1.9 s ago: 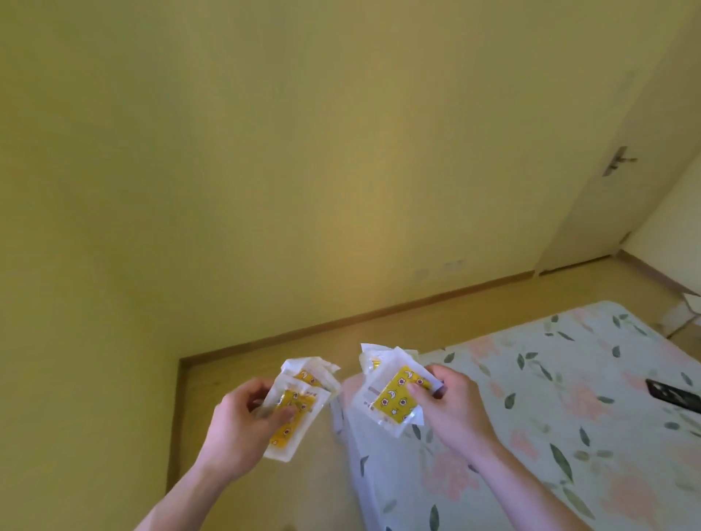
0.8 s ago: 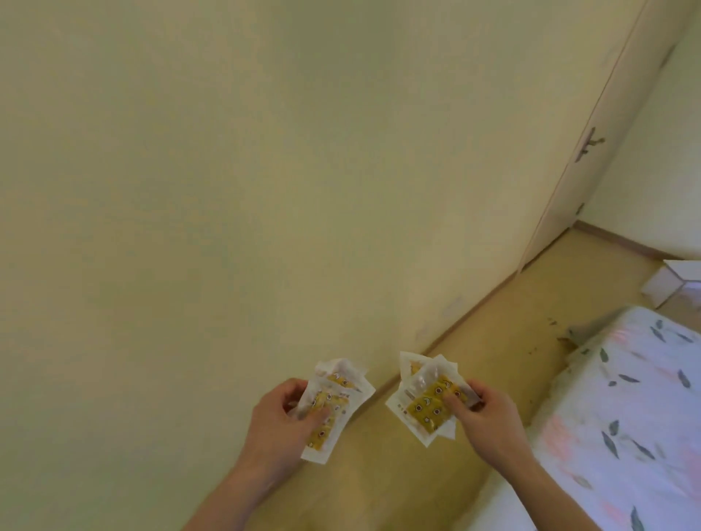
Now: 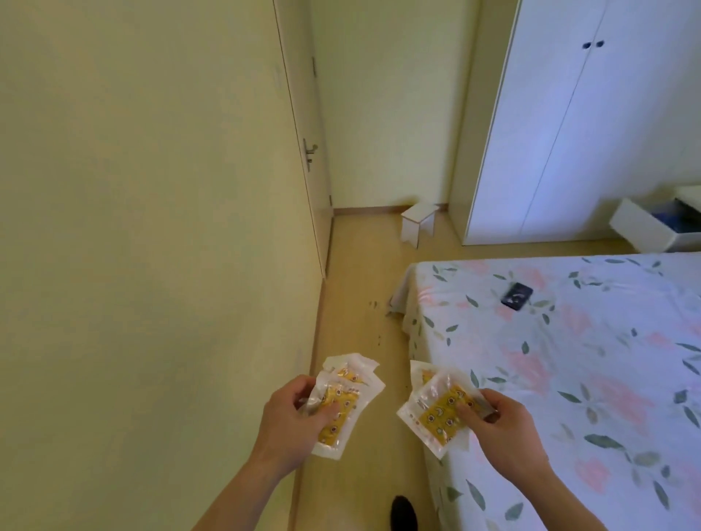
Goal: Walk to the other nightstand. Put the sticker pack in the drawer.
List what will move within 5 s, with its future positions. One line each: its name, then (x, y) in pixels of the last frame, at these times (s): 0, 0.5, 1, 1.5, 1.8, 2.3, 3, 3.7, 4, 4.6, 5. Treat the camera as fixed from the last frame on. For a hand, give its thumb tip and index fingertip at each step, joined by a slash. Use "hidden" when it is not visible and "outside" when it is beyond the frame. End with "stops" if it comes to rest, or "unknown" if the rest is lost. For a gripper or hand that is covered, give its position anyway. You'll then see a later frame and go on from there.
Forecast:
bunch of yellow sticker packs: (344, 403) (348, 246) (356, 177) (381, 139) (388, 126) (435, 116) (527, 109) (614, 115) (651, 129) (673, 163) (666, 193)
bunch of yellow sticker packs: (441, 409) (416, 242) (403, 185) (420, 153) (422, 129) (455, 124) (551, 118) (634, 118) (682, 124) outside outside
left hand: (338, 410)/(332, 397) (345, 250)/(341, 242) (355, 178)/(353, 173) (380, 139)/(380, 135) (388, 126)/(388, 122) (434, 116)/(436, 113) (527, 108)/(527, 108) (616, 114)/(617, 114) (652, 128)/(653, 127) (674, 161)/(673, 163) (667, 191)/(666, 192)
right hand: (458, 403)/(458, 411) (428, 239)/(430, 243) (413, 182)/(413, 186) (426, 152)/(424, 155) (429, 127)/(427, 128) (461, 123)/(458, 123) (558, 118)/(554, 117) (640, 119)/(635, 117) (689, 128)/(688, 121) outside outside

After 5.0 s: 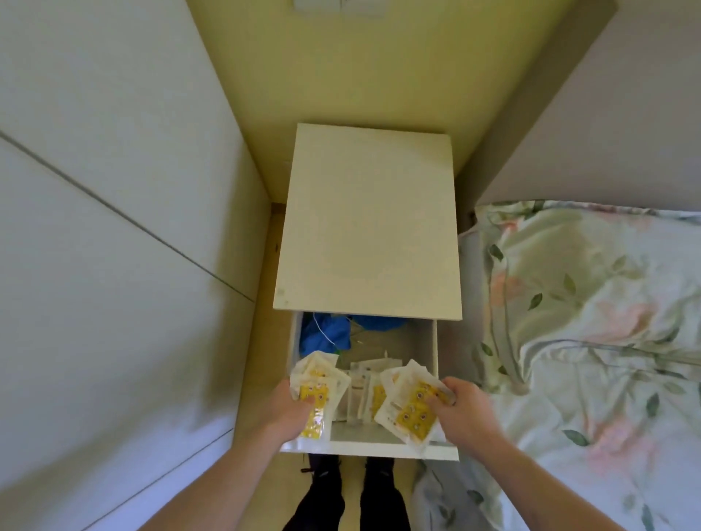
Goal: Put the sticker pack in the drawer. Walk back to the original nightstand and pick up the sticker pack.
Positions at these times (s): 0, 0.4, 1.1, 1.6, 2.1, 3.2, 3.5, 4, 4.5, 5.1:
bunch of yellow sticker packs: (318, 396) (331, 392) (323, 387) (336, 396) (327, 381) (333, 382) (327, 390) (345, 419) hidden hidden
bunch of yellow sticker packs: (414, 405) (384, 405) (398, 412) (387, 397) (386, 396) (385, 398) (386, 397) (388, 406) (388, 406) hidden
left hand: (314, 393)/(309, 385) (323, 392)/(313, 376) (324, 405)/(308, 363) (323, 403)/(322, 373) (322, 395)/(313, 372) (314, 391)/(316, 371) (313, 406)/(313, 373) (352, 473)/(379, 427) unknown
right hand: (431, 396)/(430, 404) (394, 388)/(388, 389) (407, 397)/(403, 394) (409, 394)/(396, 396) (400, 396)/(393, 384) (405, 404)/(393, 382) (414, 406)/(403, 386) outside/(459, 487) unknown

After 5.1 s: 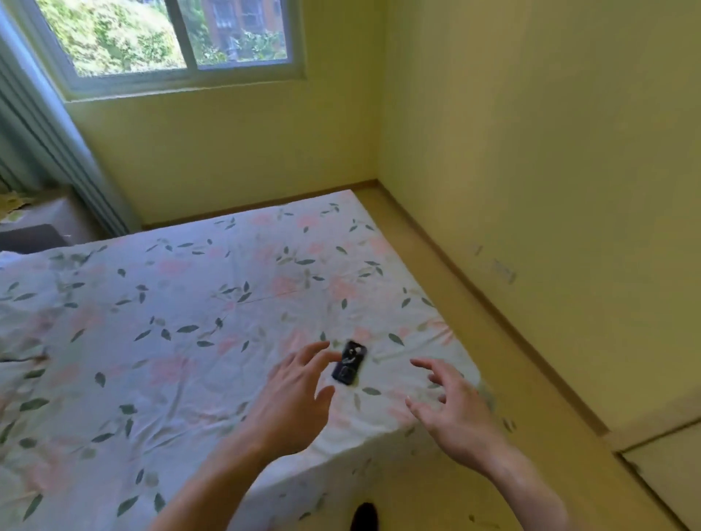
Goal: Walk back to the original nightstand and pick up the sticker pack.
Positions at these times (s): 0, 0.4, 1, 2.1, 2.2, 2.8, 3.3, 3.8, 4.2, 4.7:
left hand: (339, 379)/(347, 346) (465, 273)/(469, 256) (562, 192)/(565, 178) (432, 109)/(428, 102) (422, 104)/(420, 98) (377, 91)/(372, 86) (341, 74)/(337, 70) (303, 71)/(295, 67) (265, 78)/(254, 72) (198, 73)/(186, 68)
right hand: (411, 395)/(412, 357) (536, 288)/(539, 263) (610, 202)/(610, 185) (454, 111)/(449, 102) (444, 106)/(438, 98) (397, 79)/(390, 73) (361, 65)/(354, 59) (312, 64)/(303, 59) (264, 66)/(252, 61) (204, 69)/(191, 66)

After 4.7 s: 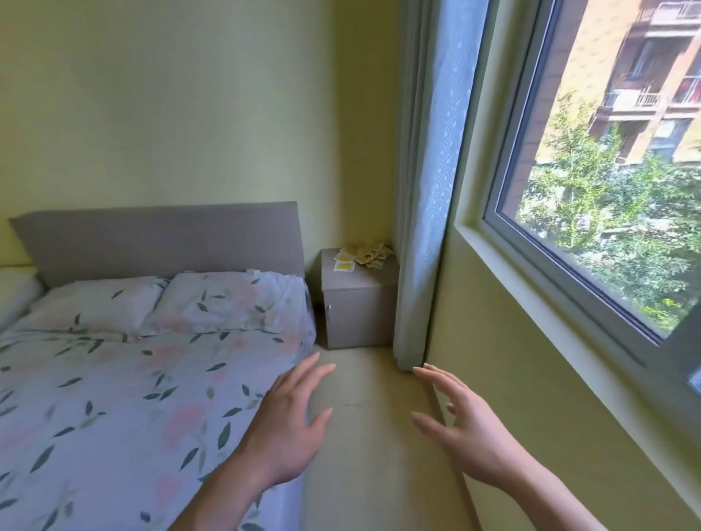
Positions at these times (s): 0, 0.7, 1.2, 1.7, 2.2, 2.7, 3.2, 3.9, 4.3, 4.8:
left hand: (329, 399)/(334, 357) (321, 265)/(319, 250) (313, 233)/(314, 226) (333, 226)/(333, 224) (334, 239)/(334, 238) (346, 259)/(346, 253) (344, 261)/(342, 261) (347, 255)/(345, 254) (345, 249)/(340, 246) (348, 253)/(341, 254)
right hand: (415, 413)/(414, 366) (372, 247)/(367, 232) (360, 227)/(359, 218) (361, 221)/(361, 217) (352, 231)/(353, 231) (347, 250)/(353, 246) (360, 243)/(361, 242) (361, 245)/(362, 245) (364, 247)/(368, 246) (364, 249)/(366, 245)

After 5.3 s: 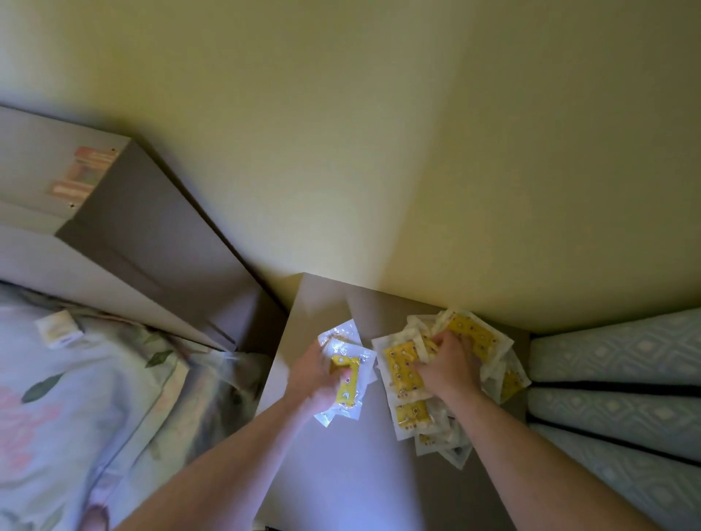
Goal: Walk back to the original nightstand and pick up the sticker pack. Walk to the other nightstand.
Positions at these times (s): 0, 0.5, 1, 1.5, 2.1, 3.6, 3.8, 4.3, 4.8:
bunch of yellow sticker packs: (345, 373) (336, 385) (219, 515) hidden hidden hidden hidden hidden hidden
bunch of yellow sticker packs: (404, 366) (400, 369) (387, 446) hidden hidden hidden hidden hidden hidden
left hand: (351, 367)/(334, 356) (337, 381)/(317, 376) outside/(189, 497) unknown
right hand: (409, 360)/(432, 341) (405, 363)/(421, 356) (407, 451)/(415, 487) unknown

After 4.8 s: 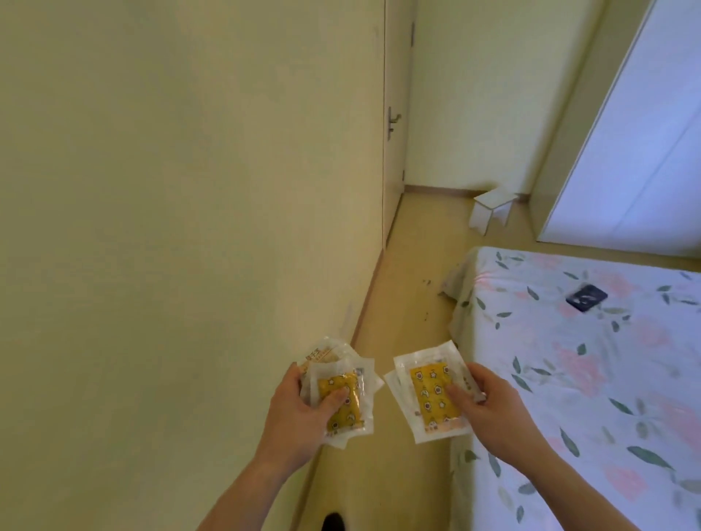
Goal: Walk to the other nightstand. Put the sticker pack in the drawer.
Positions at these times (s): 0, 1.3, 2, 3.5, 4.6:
bunch of yellow sticker packs: (340, 396) (425, 154) (469, 115) (649, 101) outside
bunch of yellow sticker packs: (434, 393) (479, 164) (501, 128) (659, 113) outside
left hand: (347, 397)/(334, 374) (429, 150)/(423, 147) (471, 112)/(470, 111) (653, 94)/(653, 103) outside
right hand: (447, 387)/(443, 379) (489, 161)/(487, 161) (509, 127)/(508, 125) (670, 112)/(665, 113) outside

